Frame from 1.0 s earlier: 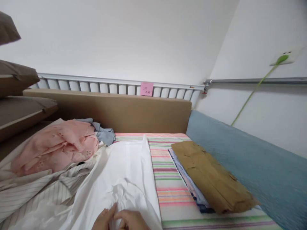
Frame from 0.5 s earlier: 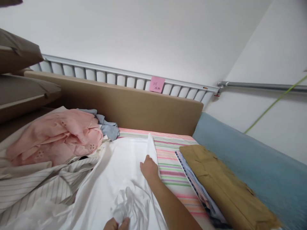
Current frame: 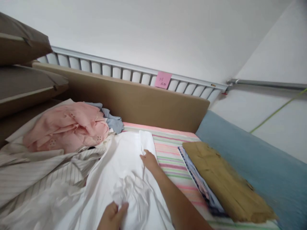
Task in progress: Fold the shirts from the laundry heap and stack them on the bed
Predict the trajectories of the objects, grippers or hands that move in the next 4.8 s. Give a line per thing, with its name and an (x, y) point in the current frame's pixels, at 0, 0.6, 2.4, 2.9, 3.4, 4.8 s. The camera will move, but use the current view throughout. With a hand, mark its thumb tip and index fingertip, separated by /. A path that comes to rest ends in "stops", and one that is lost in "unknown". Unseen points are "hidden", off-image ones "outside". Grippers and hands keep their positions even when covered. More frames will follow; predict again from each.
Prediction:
white shirt: (122, 185) (125, 228) (126, 176) (119, 187) (113, 206) (141, 214)
left hand: (128, 203)/(120, 212) (124, 189)/(120, 184) unknown
right hand: (142, 153)/(144, 148) outside (139, 162)/(140, 154) (138, 136)/(141, 133) outside/(151, 215) outside

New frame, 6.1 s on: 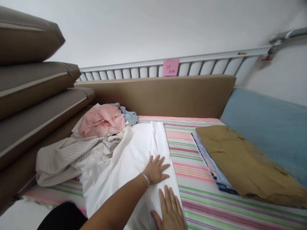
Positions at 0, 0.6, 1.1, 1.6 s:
white shirt: (137, 172) (132, 186) (132, 182) (124, 176)
left hand: (171, 177)/(170, 164) (92, 194)/(93, 187) (86, 186)/(85, 182) (90, 183)/(88, 185)
right hand: (155, 208)/(160, 189) (142, 227)/(141, 206) unknown

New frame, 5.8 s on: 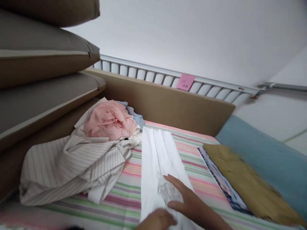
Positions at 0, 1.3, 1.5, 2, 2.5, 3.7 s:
white shirt: (162, 182) (160, 192) (160, 192) (159, 194) (159, 190) (161, 188)
left hand: outside/(181, 229) (156, 226)/(154, 201) (159, 229)/(156, 203) outside (143, 217)/(145, 218) (141, 229)/(139, 199)
right hand: (171, 203)/(165, 178) (185, 192)/(187, 174) (187, 191)/(189, 174) (171, 176)/(179, 164) (170, 167)/(170, 158) (156, 162)/(156, 160)

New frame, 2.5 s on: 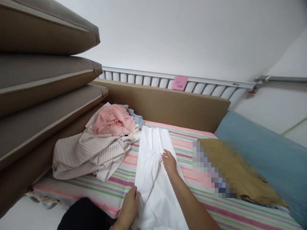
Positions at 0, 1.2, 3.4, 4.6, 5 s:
white shirt: (157, 179) (159, 177) (157, 181) (156, 164) (156, 164)
left hand: (138, 191)/(140, 193) (137, 199)/(136, 180) (146, 216)/(143, 213) (157, 175)/(158, 163) (149, 145)/(146, 142)
right hand: (162, 156)/(163, 150) (151, 153)/(152, 152) (194, 221)/(190, 217) (171, 178)/(170, 167) (177, 154)/(176, 151)

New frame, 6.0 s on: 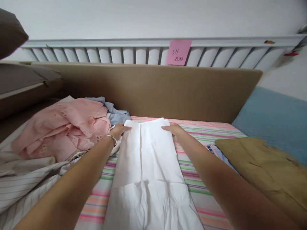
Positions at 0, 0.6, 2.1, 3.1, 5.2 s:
white shirt: (150, 182) (152, 205) (155, 206) (146, 215) outside
left hand: (134, 125)/(131, 125) (113, 197)/(120, 196) (124, 154)/(123, 151) outside unknown
right hand: (161, 128)/(161, 125) (198, 198)/(185, 191) (174, 154)/(170, 152) outside outside/(180, 216)

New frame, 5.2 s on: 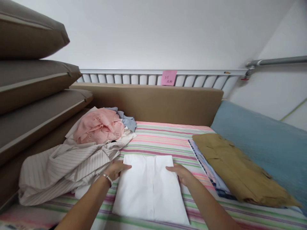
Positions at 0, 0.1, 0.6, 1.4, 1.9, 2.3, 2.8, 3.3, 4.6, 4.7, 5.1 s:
white shirt: (150, 188) (150, 181) (151, 199) (153, 203) (154, 201) (153, 202) (147, 201) (145, 203) (150, 200) stops
right hand: (166, 168)/(165, 167) (168, 161)/(166, 159) (186, 211)/(181, 207) (175, 185)/(175, 189) (173, 177)/(174, 183) (170, 173)/(169, 167) (140, 166)/(137, 168) (127, 175)/(128, 172) (167, 195)/(166, 182) (177, 188)/(173, 180) (174, 174)/(171, 168)

